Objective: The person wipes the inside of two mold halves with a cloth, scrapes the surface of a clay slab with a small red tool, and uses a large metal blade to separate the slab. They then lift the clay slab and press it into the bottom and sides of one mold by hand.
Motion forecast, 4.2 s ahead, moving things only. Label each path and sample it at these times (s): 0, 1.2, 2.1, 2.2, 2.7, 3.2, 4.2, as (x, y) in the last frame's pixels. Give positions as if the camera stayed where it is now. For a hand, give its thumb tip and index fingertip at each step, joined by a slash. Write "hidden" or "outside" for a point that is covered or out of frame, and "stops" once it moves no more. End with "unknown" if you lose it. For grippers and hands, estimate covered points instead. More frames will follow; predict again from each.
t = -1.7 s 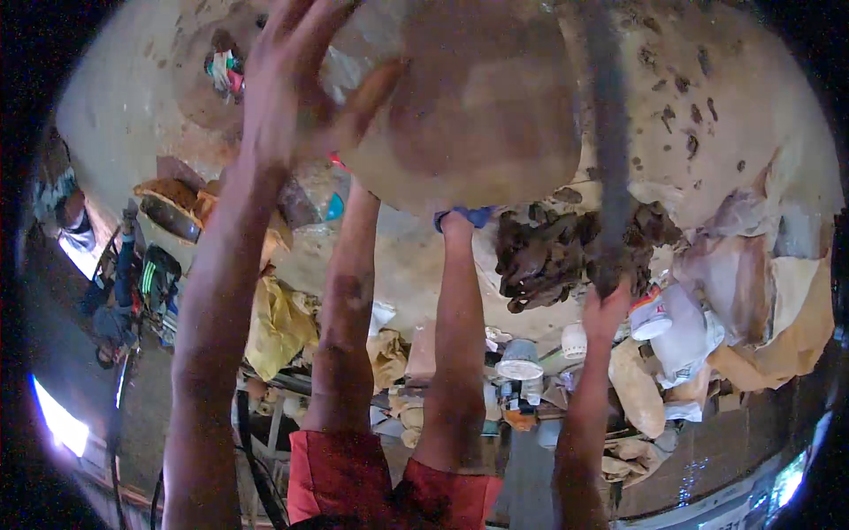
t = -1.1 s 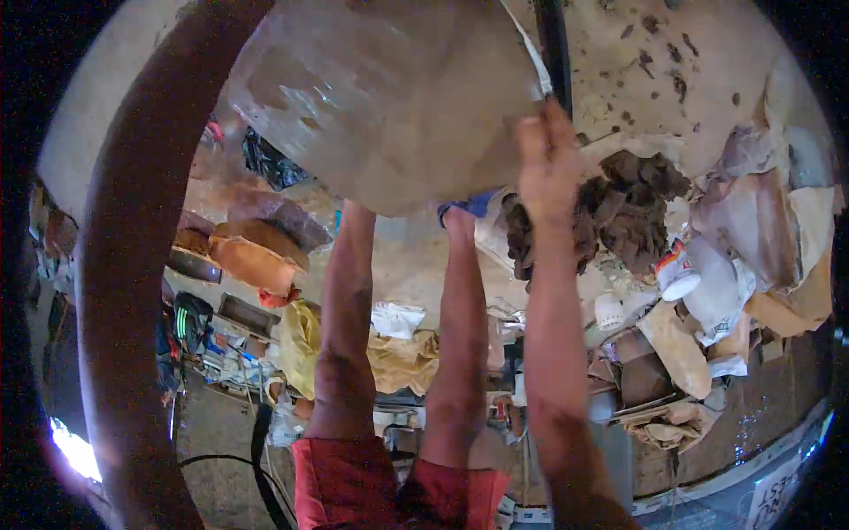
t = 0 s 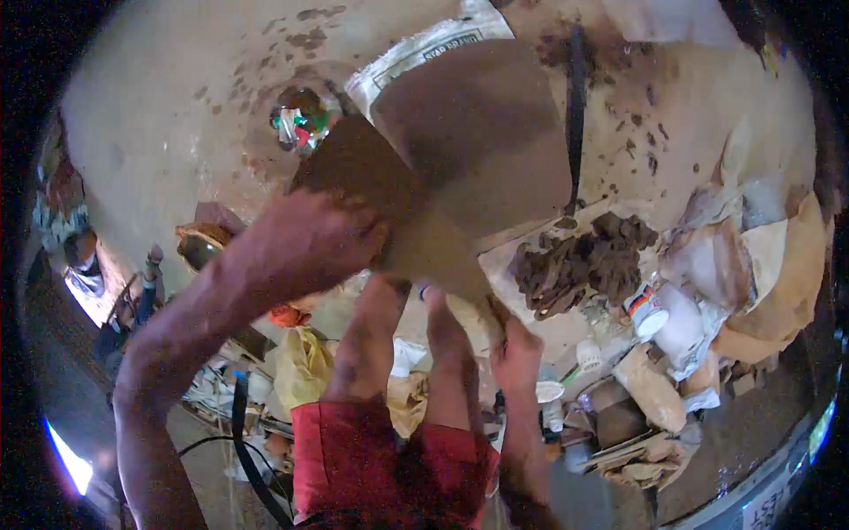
large flat clay slab: (405, 219) (240, 336) (289, 277) (289, 277) (302, 250) (291, 285) (298, 276)
left hand: (360, 244)/(367, 229) (247, 360)/(243, 348) (300, 315)/(282, 307) (275, 305)/(257, 299) (276, 274)/(268, 258) (279, 300)/(260, 289) (275, 294)/(255, 286)
right hand: (499, 334)/(501, 305) (276, 332)/(259, 323) (346, 286)/(330, 275) (332, 261)/(324, 245) (331, 232)/(334, 215) (302, 276)/(294, 264) (308, 261)/(308, 240)

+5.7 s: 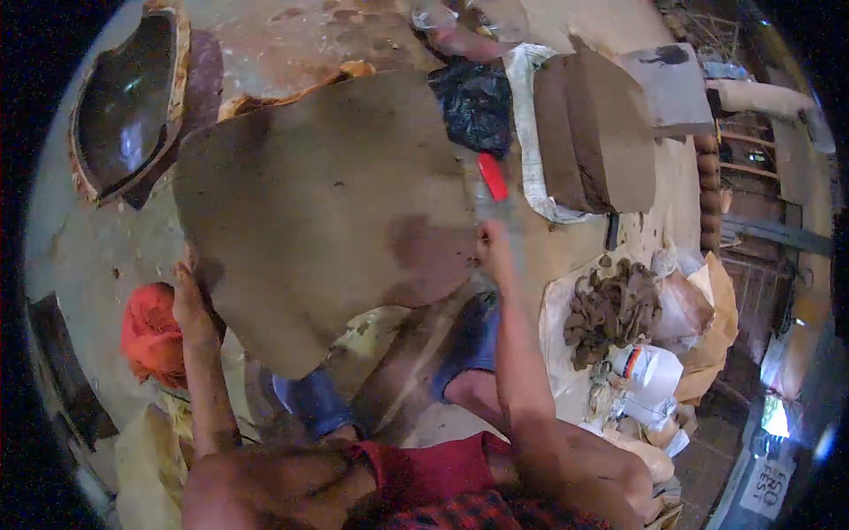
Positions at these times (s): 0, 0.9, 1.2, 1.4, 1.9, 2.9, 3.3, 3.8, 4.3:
large flat clay slab: (332, 212) (319, 209) (318, 211) (322, 198) (309, 191) (291, 164) (307, 164) (310, 178) (320, 196)
left hand: (180, 263)/(201, 230) (219, 200)/(180, 149) (224, 202)/(194, 151) (229, 202)/(202, 148) (223, 206)/(202, 153) (222, 203)/(206, 152) (223, 200)/(209, 150) (223, 191)/(211, 144) (226, 185)/(216, 136)
right hand: (471, 233)/(480, 223) (270, 279)/(279, 203) (250, 253)/(273, 168) (251, 224)/(290, 137) (245, 187)/(301, 93) (292, 93)/(311, 36) (305, 51)/(317, 4) (278, 82)/(308, 36) (239, 172)/(282, 103)

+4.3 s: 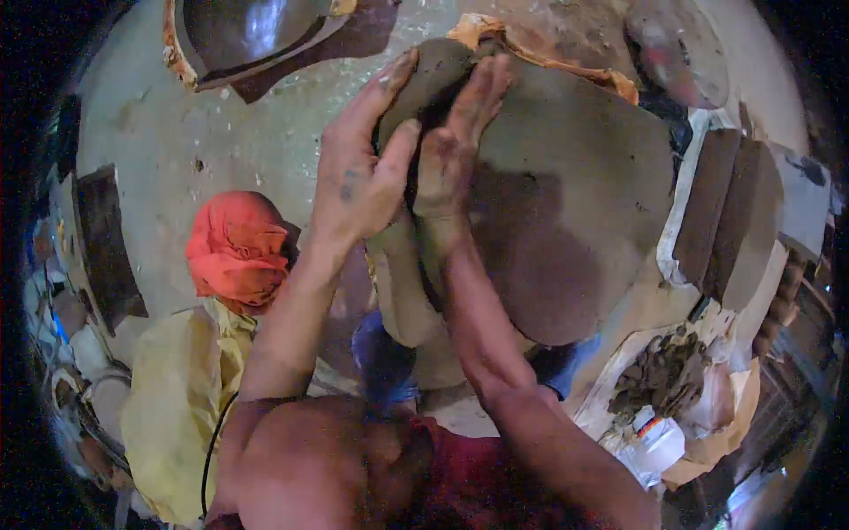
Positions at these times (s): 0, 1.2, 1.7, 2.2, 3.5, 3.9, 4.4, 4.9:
large flat clay slab: (524, 199) (510, 205) (500, 200) (503, 195) (491, 185) (500, 187) (490, 181) (502, 193)
left hand: (407, 130)/(409, 62) (576, 291)/(589, 218) (583, 217)/(580, 150) (594, 176)/(579, 113) (671, 99)/(647, 43) (668, 125)/(646, 57) (690, 190)/(682, 102) (596, 259)/(598, 177)
right hand: (448, 133)/(509, 62) (633, 362)/(645, 293) (637, 346)/(643, 286) (671, 260)/(650, 197) (664, 263)/(652, 201) (665, 265)/(653, 211) (658, 265)/(651, 204) (662, 260)/(658, 199)

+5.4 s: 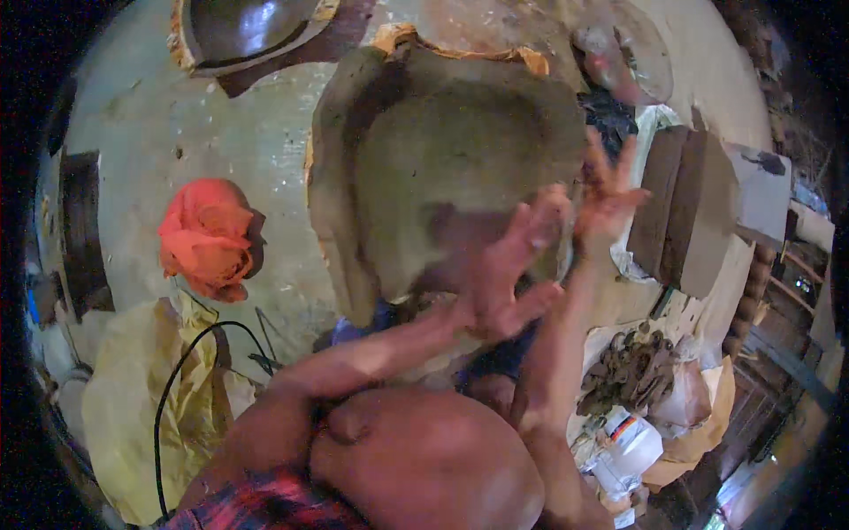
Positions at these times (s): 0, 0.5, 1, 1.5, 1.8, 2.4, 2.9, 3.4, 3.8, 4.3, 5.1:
left hand: (552, 292)/(542, 194) (280, 86)/(317, 66) (311, 104)/(331, 89) (309, 135)/(318, 112) (318, 108)/(308, 81) (398, 58)/(366, 47) (390, 57)/(373, 44) (390, 61)/(381, 41) (399, 46)/(392, 40) (390, 41)/(386, 36) (325, 35)/(315, 32)
right hand: (658, 196)/(633, 143) (509, 140)/(471, 111) (466, 119)/(417, 123) (451, 156)/(430, 167) (452, 124)/(465, 141) (472, 53)/(501, 45) (476, 46)/(495, 41) (474, 42)/(487, 39) (472, 45)/(485, 41) (447, 37)/(463, 22) (665, 315)/(683, 342)

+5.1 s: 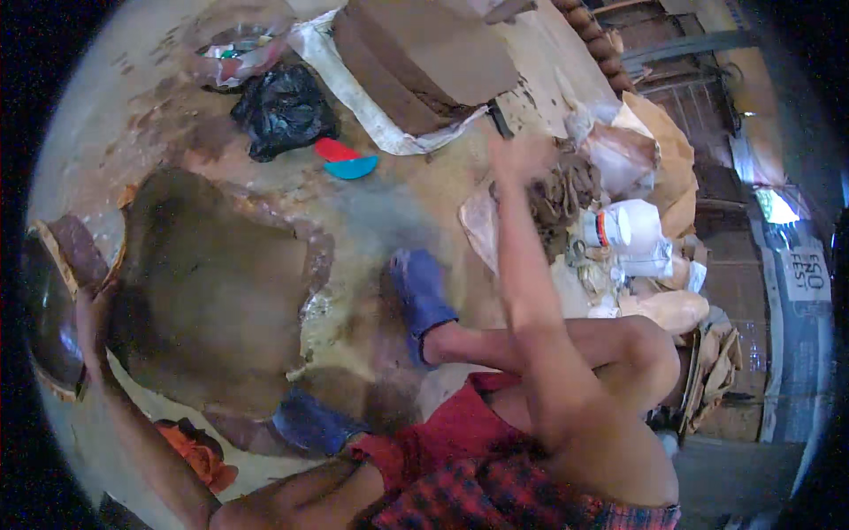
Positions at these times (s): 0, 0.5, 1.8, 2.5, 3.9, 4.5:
small rolled piece of clay: hidden hidden (580, 186) (172, 287) (110, 350) (120, 373)
left hand: (107, 286)/(103, 289) (101, 301)/(102, 304) (103, 286)/(89, 271) (136, 285)/(148, 219) (125, 397)/(96, 281) (74, 374)/(75, 328)
right hand: (494, 138)/(538, 135) (559, 203)/(576, 210) (583, 172)/(589, 179) (145, 310)/(140, 238) (124, 439)/(73, 268) (140, 377)/(113, 323)

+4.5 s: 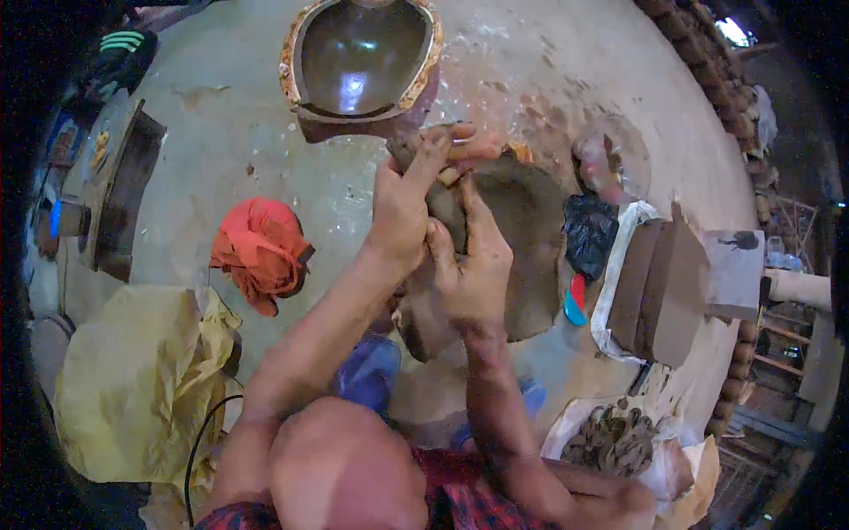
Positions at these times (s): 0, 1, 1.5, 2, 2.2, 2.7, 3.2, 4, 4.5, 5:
small rolled piece of clay: (438, 196) (463, 165) (447, 161) (453, 158) (446, 160) (460, 159) (466, 162) (479, 163) (481, 165) (471, 163)
left hand: (434, 131)/(463, 131) (405, 147)/(425, 148) (398, 152)/(416, 150) (409, 149)/(423, 147) (406, 149)/(422, 150) (411, 154)/(426, 155) (419, 152)/(429, 151) (422, 150)/(434, 154) (420, 151)/(432, 155) (414, 154)/(423, 156)
right hand: (440, 222)/(475, 181) (470, 180)/(477, 149) (460, 177)/(445, 148) (481, 182)/(455, 154) (470, 172)/(456, 152) (485, 176)/(473, 161) (499, 172)/(497, 163) (505, 171)/(513, 148) (516, 154)/(532, 141) (547, 159)/(555, 135)

